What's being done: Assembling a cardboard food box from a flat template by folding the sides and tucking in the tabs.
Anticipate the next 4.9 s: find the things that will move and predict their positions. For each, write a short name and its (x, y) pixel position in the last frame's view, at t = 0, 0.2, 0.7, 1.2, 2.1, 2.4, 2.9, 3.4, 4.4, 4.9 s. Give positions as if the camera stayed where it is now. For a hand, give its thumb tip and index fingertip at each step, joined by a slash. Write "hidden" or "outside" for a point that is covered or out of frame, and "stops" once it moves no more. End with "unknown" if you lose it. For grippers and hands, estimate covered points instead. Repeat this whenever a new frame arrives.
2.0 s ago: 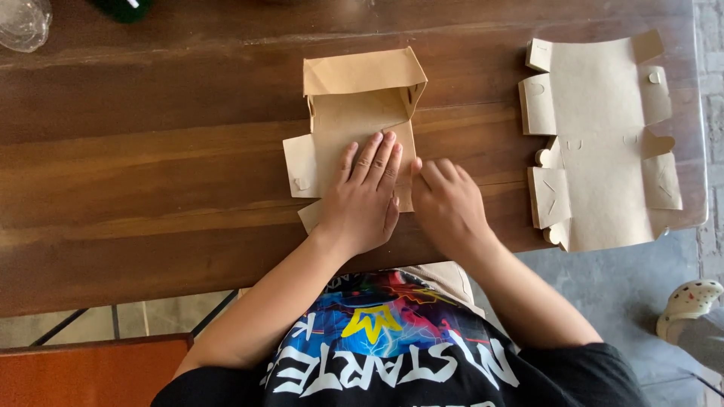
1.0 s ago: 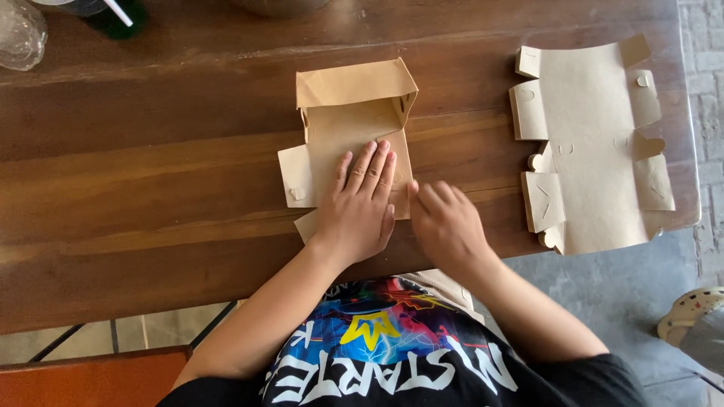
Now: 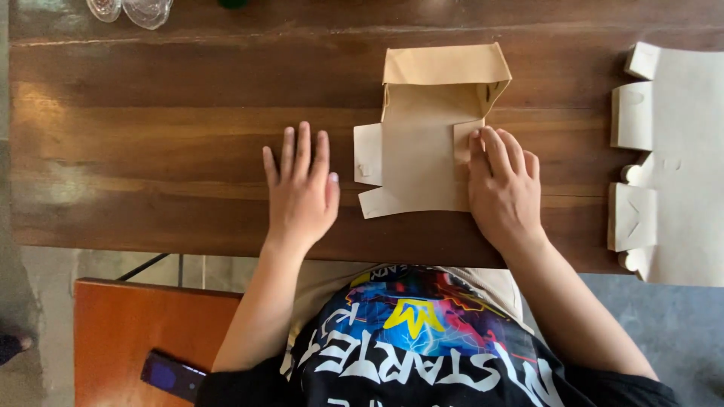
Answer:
left hand: (333, 175)/(326, 135) (361, 187)/(355, 141) (398, 188)/(381, 138) (412, 195)/(379, 139) (395, 174)/(392, 131) (392, 172)/(390, 130) (395, 201)/(394, 144) (401, 218)/(396, 146) (403, 219)/(395, 150) (392, 199)/(395, 146)
right hand: (471, 161)/(473, 134) (474, 161)/(474, 135) (477, 161)/(471, 134) (433, 178)/(423, 147) (396, 216)/(400, 163) (399, 218)/(399, 202) (407, 198)/(408, 200) (412, 199)/(410, 196) (396, 201)/(425, 133) (399, 190)/(399, 146)

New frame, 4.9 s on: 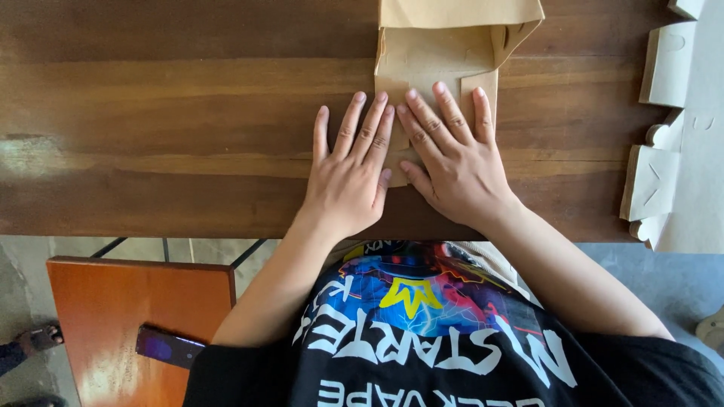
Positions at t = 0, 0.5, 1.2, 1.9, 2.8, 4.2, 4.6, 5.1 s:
left hand: (390, 169)/(393, 107) (395, 206)/(393, 152) (410, 227)/(395, 166) (413, 197)/(392, 132) (411, 244)/(390, 181) (421, 204)/(392, 140) (422, 200)/(391, 135) (417, 245)/(390, 179)
right hand: (398, 161)/(399, 107) (399, 172)/(399, 108) stops

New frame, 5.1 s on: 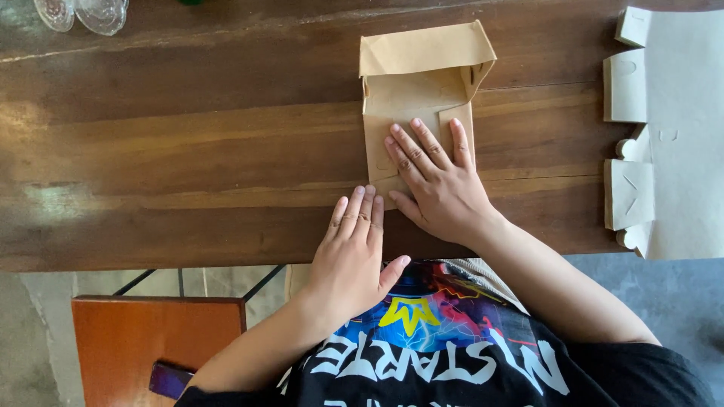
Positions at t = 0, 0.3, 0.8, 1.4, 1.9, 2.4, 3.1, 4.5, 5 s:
left hand: (407, 259)/(379, 200) (408, 199)/(377, 143) (411, 261)/(382, 203) (414, 236)/(378, 171) (416, 199)/(376, 137) (415, 273)/(385, 210) (416, 262)/(385, 198) (407, 192)/(382, 133) (392, 226)/(417, 137)
right hand: (390, 197)/(386, 139) (393, 196)/(388, 139) (390, 197)/(386, 139) (390, 197)/(386, 138) (394, 196)/(389, 140) (391, 197)/(387, 141) (391, 196)/(388, 139) (399, 198)/(392, 141) (455, 197)/(440, 138)

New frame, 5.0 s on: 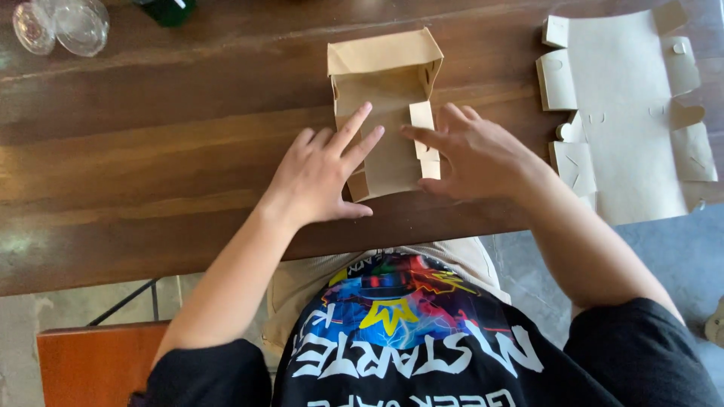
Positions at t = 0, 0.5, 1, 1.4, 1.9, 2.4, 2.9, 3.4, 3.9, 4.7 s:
brown cardboard food box: (385, 115) (393, 108) (394, 101) (396, 101) (395, 97) stops
left hand: (363, 216)/(379, 129) (369, 201)/(382, 137) (369, 150)/(369, 124) (449, 160)/(434, 95) (433, 139)/(427, 101) (433, 128)/(421, 99) (430, 128)/(420, 103) (429, 129)/(420, 103) (432, 128)/(423, 97) (414, 134)/(415, 102)
right hand: (419, 182)/(401, 130) (443, 195)/(439, 122) (440, 140)/(445, 129) (434, 141)/(437, 126) (452, 127)/(441, 125) (446, 140)/(448, 115) (448, 140)/(449, 114) (452, 136)/(453, 102) (449, 140)/(451, 132) (429, 144)/(439, 145)

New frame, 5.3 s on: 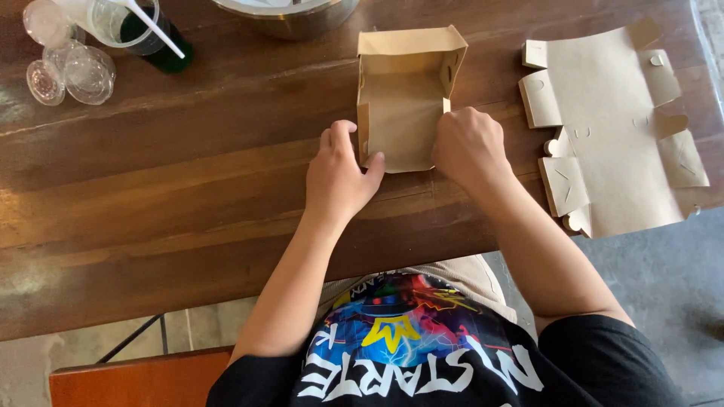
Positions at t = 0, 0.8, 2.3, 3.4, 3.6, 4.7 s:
left hand: (379, 159)/(352, 131) (354, 140)/(352, 131) (360, 141)/(362, 144) (360, 137)/(360, 144) (356, 135)/(356, 142) (356, 131)/(354, 139)
right hand: (450, 142)/(455, 144) (380, 145)/(380, 140) (374, 145)/(371, 127) (367, 142)/(367, 128) stops

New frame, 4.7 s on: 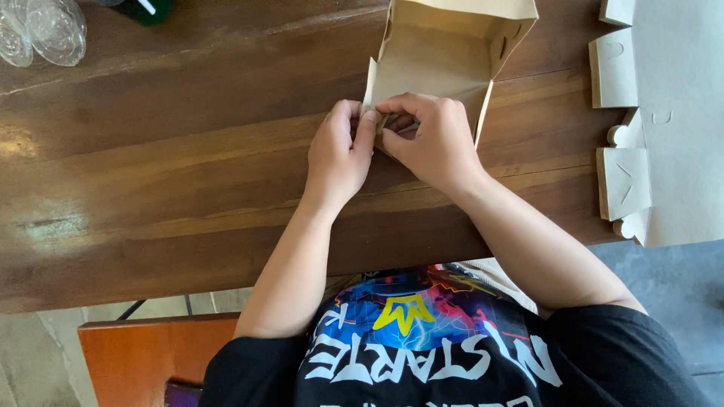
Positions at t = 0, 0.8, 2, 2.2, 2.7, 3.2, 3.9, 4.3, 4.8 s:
brown cardboard food box: (437, 70) (440, 68) (446, 66) (445, 68) (444, 73) (443, 74) (447, 67) (423, 95) (425, 134)
left hand: (371, 113)/(369, 120) (373, 115)/(376, 122) (372, 118)/(372, 119) (372, 118)/(375, 120) (372, 121)/(373, 126) (371, 127)/(372, 130) (371, 111)/(364, 110) (317, 105)/(327, 106) (402, 30)/(395, 43)
right hand: (387, 132)/(381, 110) (386, 131)/(380, 109) (386, 128)/(390, 104) (389, 122)/(388, 100) (398, 120)/(389, 112) (395, 121)/(388, 117) (398, 112)/(384, 98) (503, 39)/outside (481, 107)/(488, 57)

